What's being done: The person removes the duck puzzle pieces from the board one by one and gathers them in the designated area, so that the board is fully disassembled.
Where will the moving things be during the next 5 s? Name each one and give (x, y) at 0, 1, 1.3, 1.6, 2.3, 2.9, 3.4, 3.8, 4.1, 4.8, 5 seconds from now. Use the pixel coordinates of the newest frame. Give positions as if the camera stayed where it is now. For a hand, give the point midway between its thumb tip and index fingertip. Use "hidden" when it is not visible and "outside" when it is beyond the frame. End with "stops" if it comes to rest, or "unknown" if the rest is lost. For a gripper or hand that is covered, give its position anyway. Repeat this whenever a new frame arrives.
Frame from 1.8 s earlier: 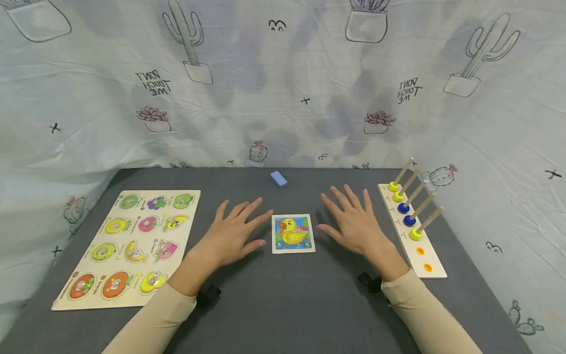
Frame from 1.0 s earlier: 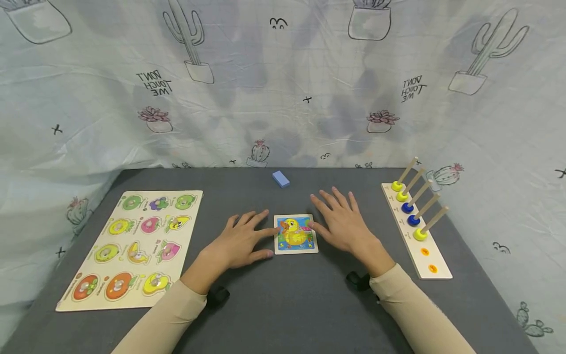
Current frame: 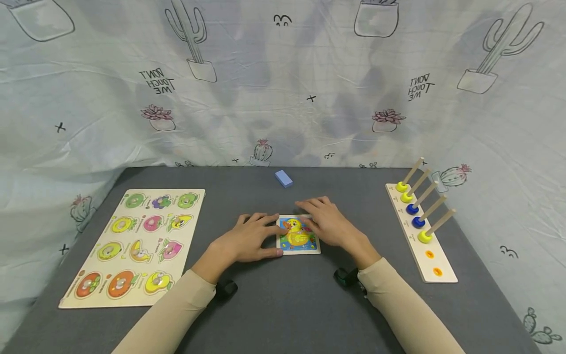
right hand: (295, 213) (291, 221) (289, 221) (290, 220) (286, 222) (285, 224) (286, 227) (287, 229) (286, 228) stops

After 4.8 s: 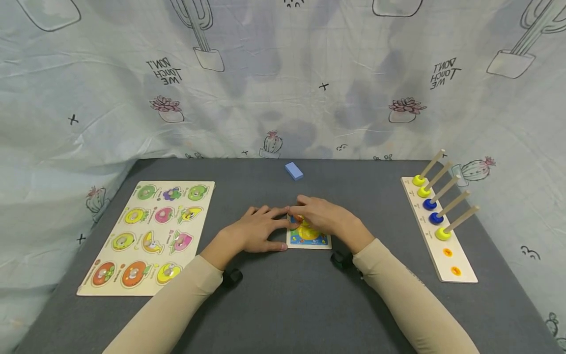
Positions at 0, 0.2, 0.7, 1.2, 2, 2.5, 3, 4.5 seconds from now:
blue jigsaw piece with orange duck beak: (294, 217) (295, 217) (295, 217) (295, 217) (296, 217) (297, 216) (299, 215) (307, 203)
right hand: (294, 219) (293, 219) (292, 218) (292, 218) (293, 216) (296, 215) (297, 213) (304, 198)

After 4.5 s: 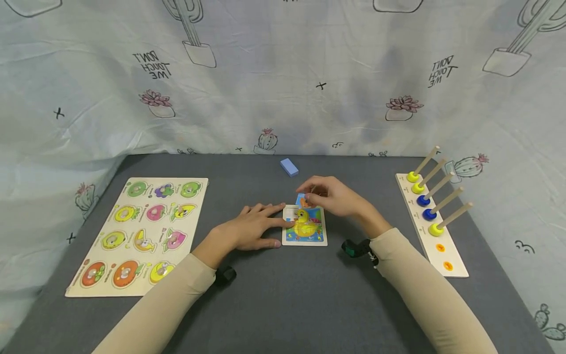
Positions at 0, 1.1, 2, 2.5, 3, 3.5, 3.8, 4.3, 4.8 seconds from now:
blue jigsaw piece with orange duck beak: (302, 201) (336, 202) (340, 210) (341, 211) (341, 212) (340, 214) (340, 214) hidden hidden
right hand: (299, 195) (333, 197) (337, 204) (339, 206) (339, 207) (334, 206) (324, 206) (309, 205) (300, 209)

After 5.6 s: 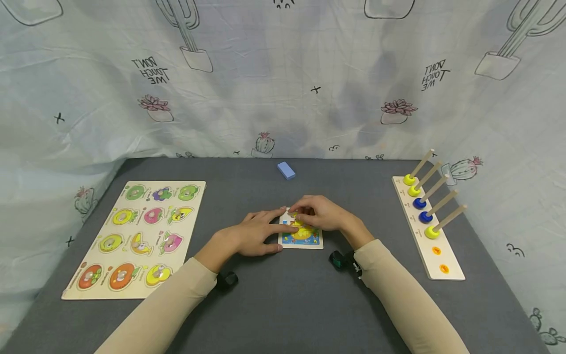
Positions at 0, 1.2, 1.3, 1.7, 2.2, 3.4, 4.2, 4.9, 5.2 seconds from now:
jigsaw piece with yellow duck head: (297, 215) (298, 215) (298, 215) (298, 213) (298, 213) (300, 212) (302, 211) (307, 206) (310, 206)
right hand: (290, 216) (290, 219) (290, 219) (290, 218) (290, 218) (290, 216) (296, 213) (299, 208) (302, 208)

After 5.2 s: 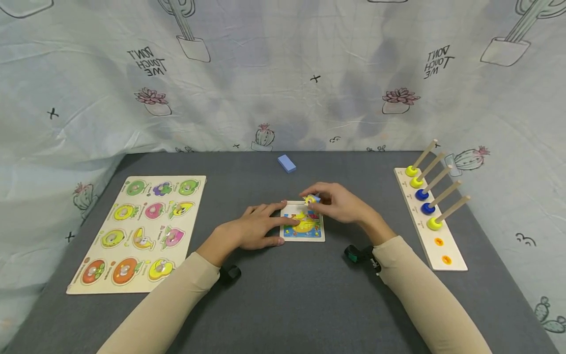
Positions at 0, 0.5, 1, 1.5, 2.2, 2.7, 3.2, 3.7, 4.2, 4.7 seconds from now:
jigsaw piece with yellow duck head: (311, 200) (319, 198) (327, 194) (340, 193) (353, 197) (356, 204) stops
right hand: (303, 202) (311, 200) (320, 196) (335, 194) (349, 197) (353, 203) stops

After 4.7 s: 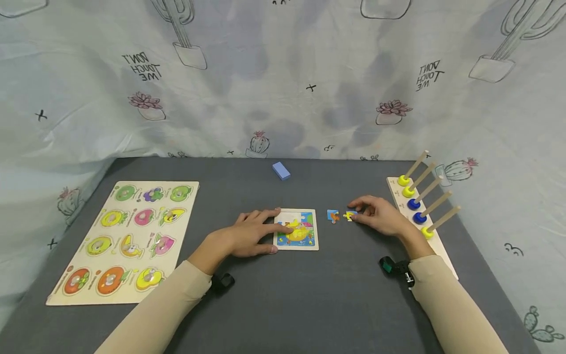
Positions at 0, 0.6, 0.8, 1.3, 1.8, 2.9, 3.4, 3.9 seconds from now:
right hand: (350, 213) (340, 203) (332, 203) (312, 209) (298, 212) (297, 221) stops

